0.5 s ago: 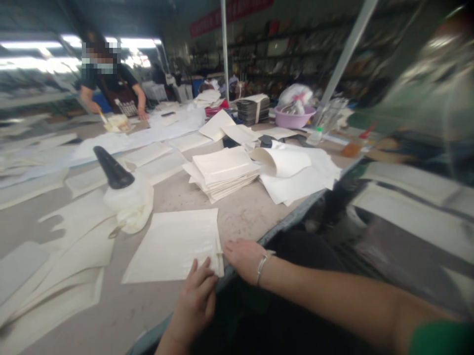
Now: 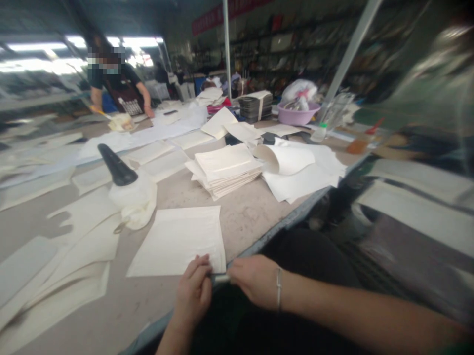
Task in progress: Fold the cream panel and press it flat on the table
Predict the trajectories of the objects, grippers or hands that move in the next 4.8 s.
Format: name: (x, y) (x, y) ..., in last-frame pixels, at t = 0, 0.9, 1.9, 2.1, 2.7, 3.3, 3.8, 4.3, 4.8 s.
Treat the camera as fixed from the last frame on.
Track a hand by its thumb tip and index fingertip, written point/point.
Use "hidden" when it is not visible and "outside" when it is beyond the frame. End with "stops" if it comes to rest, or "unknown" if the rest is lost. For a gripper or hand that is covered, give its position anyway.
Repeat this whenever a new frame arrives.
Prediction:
glossy cream panel: (181, 241) (181, 241) (180, 233) (167, 239) (185, 245) (216, 275) (186, 257) (190, 246) (184, 252)
flat cream folding stick: (221, 279) (229, 298) (236, 229) (243, 229) (248, 241) (266, 218) (248, 227) (248, 203) (255, 210)
left hand: (204, 276)/(213, 272) (203, 274)/(211, 272) (186, 260)/(183, 259) (181, 271)/(176, 270) (168, 276)/(162, 273) (162, 299)/(160, 290) (150, 239)/(151, 233) (217, 286)/(213, 263) (208, 316)/(193, 292)
right hand: (235, 280)/(235, 282) (239, 297)/(240, 298) (231, 245)/(227, 216) (228, 238)/(230, 242) (242, 260)/(238, 256) (247, 215)/(239, 221) (228, 232)/(230, 229) (244, 209)/(242, 211) (205, 337)/(184, 294)

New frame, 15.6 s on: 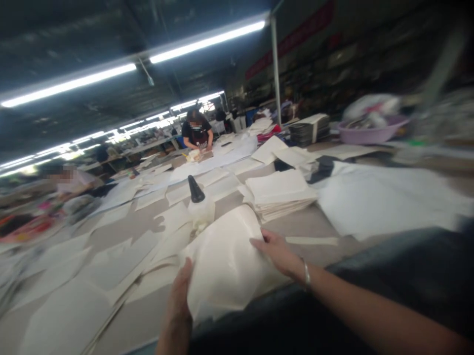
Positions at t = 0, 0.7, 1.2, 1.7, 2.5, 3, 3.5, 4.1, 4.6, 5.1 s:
glossy cream panel: (228, 264) (239, 269) (242, 266) (238, 264) (243, 266) (237, 261) (223, 244) (227, 238) (219, 233) (228, 233)
left hand: (197, 260)/(204, 254) (218, 288)/(202, 265) (222, 294)/(206, 273) (221, 297)/(207, 276) (208, 263)/(199, 261) (204, 254)/(204, 255) (186, 245)/(184, 249) (182, 241)/(182, 247) (177, 250)/(176, 252) (182, 242)/(184, 243)
right hand: (251, 243)/(246, 235) (267, 254)/(261, 237) (265, 248)/(262, 235) (263, 249)/(260, 236) (261, 243)/(262, 228) (260, 233)/(259, 230) (254, 206)/(255, 212) (251, 203)/(252, 206) stops

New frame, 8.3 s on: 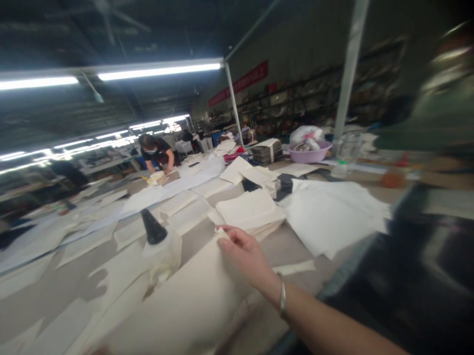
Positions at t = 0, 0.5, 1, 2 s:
glossy cream panel: (181, 308) (178, 310) (173, 314) (182, 322)

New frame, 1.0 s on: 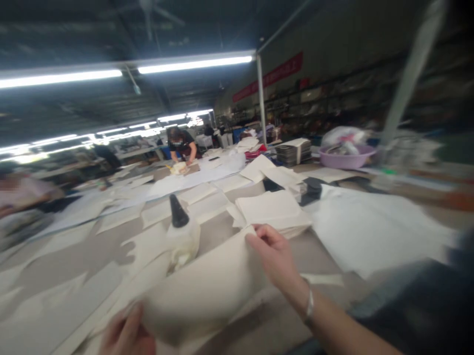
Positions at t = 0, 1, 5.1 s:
glossy cream panel: (204, 288) (210, 298) (218, 291)
left hand: (144, 301)/(144, 308) (142, 307)/(136, 313) unknown

